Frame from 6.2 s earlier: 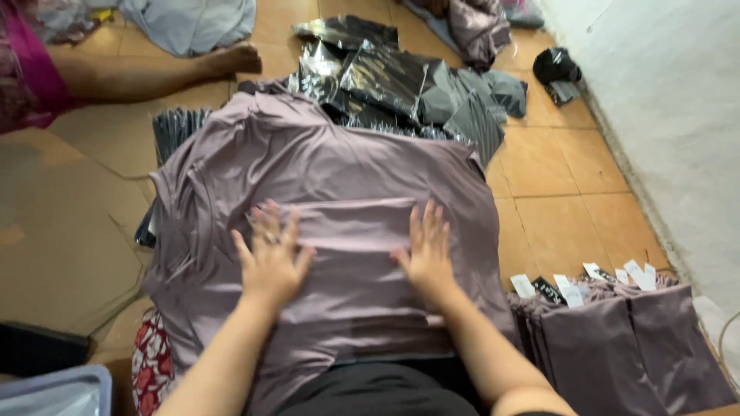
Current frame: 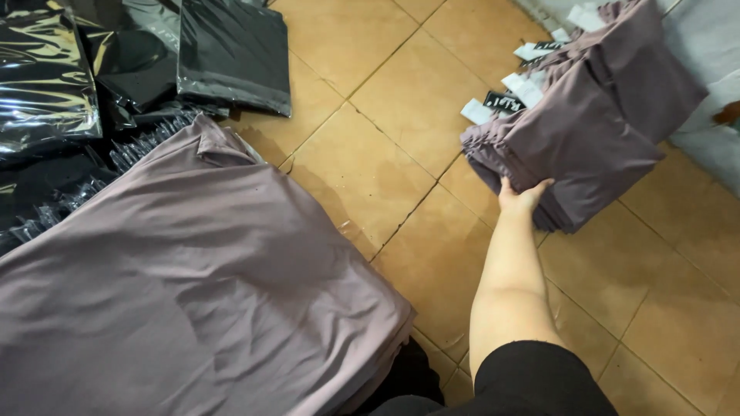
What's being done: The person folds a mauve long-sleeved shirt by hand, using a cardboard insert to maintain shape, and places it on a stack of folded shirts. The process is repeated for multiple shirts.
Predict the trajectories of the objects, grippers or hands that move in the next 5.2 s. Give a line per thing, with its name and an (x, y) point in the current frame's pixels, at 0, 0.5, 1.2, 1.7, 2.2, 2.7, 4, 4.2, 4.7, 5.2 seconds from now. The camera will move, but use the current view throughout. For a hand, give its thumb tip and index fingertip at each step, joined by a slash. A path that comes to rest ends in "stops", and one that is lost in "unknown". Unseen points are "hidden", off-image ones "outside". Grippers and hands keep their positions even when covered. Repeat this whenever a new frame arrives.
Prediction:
folded mauve shirt: (575, 150) outside stops
right hand: (559, 175)/(535, 173) (553, 177)/(515, 187) (316, 270)/(324, 253) (355, 244)/(375, 236) (175, 383)/(146, 345) (164, 374)/(143, 330) (162, 379)/(142, 337) (155, 408)/(103, 379) outside outside

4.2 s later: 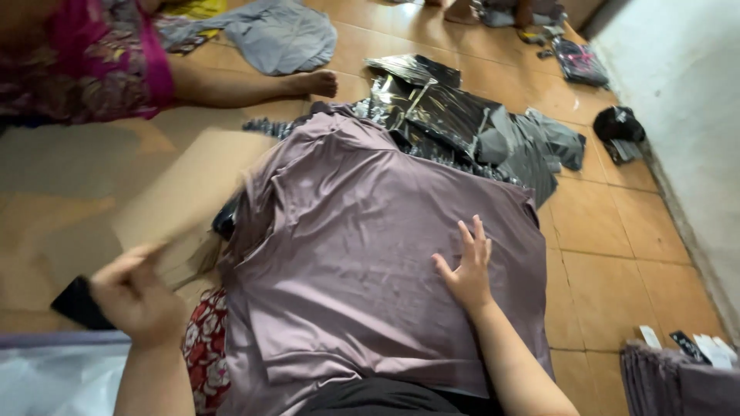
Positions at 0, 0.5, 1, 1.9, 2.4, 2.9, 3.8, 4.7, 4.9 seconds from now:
mauve long-sleeved shirt: (382, 254) (382, 254) (382, 254) (418, 280) (415, 278) (407, 271) (397, 265) (402, 274) (405, 307)
brown cardboard insert: (191, 191) (376, 236) (342, 248) (309, 245) stops
left hand: (138, 264)/(135, 267) (232, 286)/(220, 286) (272, 362)/(252, 384) (275, 369)/(270, 344) (256, 413)/(259, 393) unknown
right hand: (436, 259)/(460, 224) (448, 274)/(437, 256) (367, 309)/(337, 291) (359, 383)/(351, 342) (448, 358)/(424, 350) (592, 375)/(569, 351) (551, 280)/(553, 279) (555, 329)/(544, 311) (570, 357)/(544, 336)

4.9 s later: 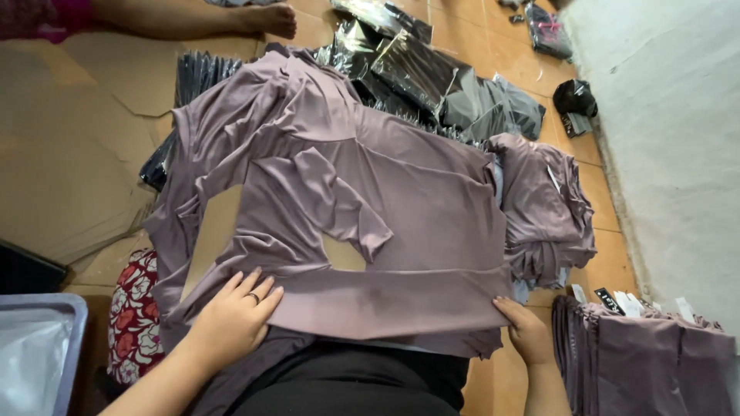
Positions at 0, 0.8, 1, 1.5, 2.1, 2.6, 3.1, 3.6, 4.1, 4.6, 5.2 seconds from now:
mauve long-sleeved shirt: (364, 272) (359, 275) (358, 274) (341, 273) (347, 265) (351, 260) (359, 258) (361, 259) (359, 256) (358, 256) (350, 257)
left hand: (264, 321)/(280, 289) (285, 256)/(265, 204) (277, 257)/(258, 197) (242, 235)/(249, 230) (242, 240)/(247, 242) (350, 234)/(365, 216) (352, 243)/(356, 205) (352, 247)/(354, 204) (352, 248)/(352, 202) (352, 251)/(351, 202) (334, 221)/(334, 199)
right hand: (516, 318)/(494, 299) (396, 219)/(388, 216) (468, 126)/(454, 118) (519, 54)/(510, 44) (497, 264)/(486, 256) (497, 253)/(493, 248) (475, 263)/(476, 260) (517, 252)/(513, 261) (475, 263)/(490, 244) (504, 250)/(516, 238) (384, 242)/(376, 228)

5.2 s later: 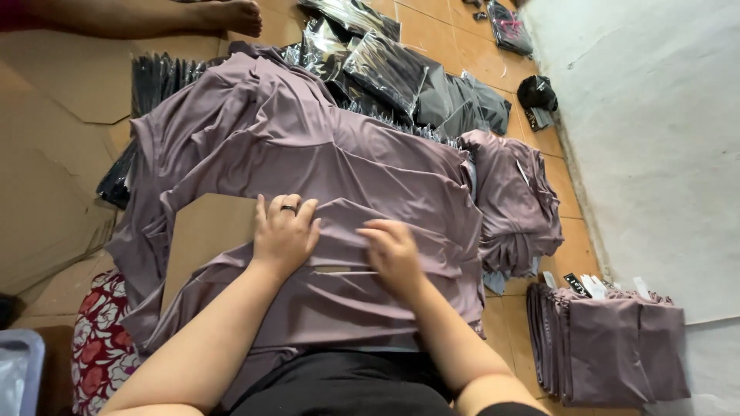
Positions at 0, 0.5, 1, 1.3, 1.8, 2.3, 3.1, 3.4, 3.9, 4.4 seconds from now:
mauve long-sleeved shirt: (335, 260) (328, 251) (318, 243) (320, 239) (324, 236) (324, 236) (344, 235) (338, 267) (340, 265) (342, 273)
left hand: (318, 225)/(317, 203) (321, 227)/(316, 207) (290, 176)/(283, 154) (264, 109)/(235, 120) (266, 77)/(260, 83) (257, 80)/(240, 80) (294, 118)/(281, 119) (264, 277)/(264, 273) (241, 293)/(229, 300) (235, 293)/(211, 305)
right hand: (372, 243)/(363, 230) (341, 213)/(333, 206) (337, 215)/(333, 212) (337, 217)/(336, 213) (339, 217)/(339, 214) (338, 216)/(336, 213) (335, 217)/(356, 185) (345, 210)/(334, 203) (478, 230)/(466, 226) (501, 288)/(504, 274)

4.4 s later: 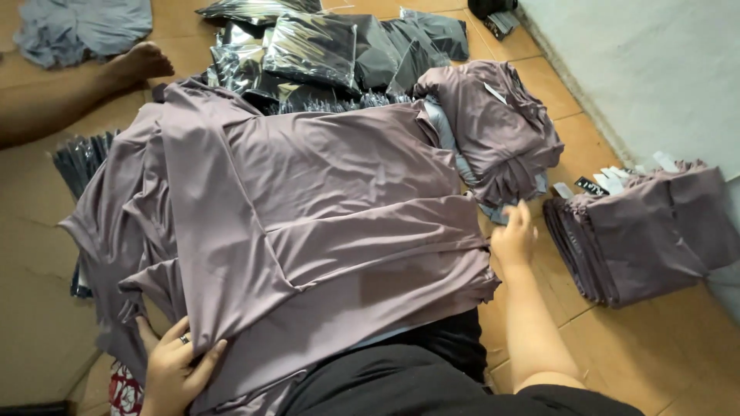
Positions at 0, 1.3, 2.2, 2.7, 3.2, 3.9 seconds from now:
mauve long-sleeved shirt: (324, 283) (287, 308) (341, 277) (345, 271) stops
left hand: (222, 344)/(205, 364) (227, 344)/(229, 331) (266, 290)/(260, 269) (346, 325)/(338, 269) stops
right hand: (502, 230)/(500, 215) (326, 104)/(328, 116) (465, 226)/(469, 201) (447, 217)/(457, 197) (481, 204)/(479, 201) (458, 242)/(450, 228)

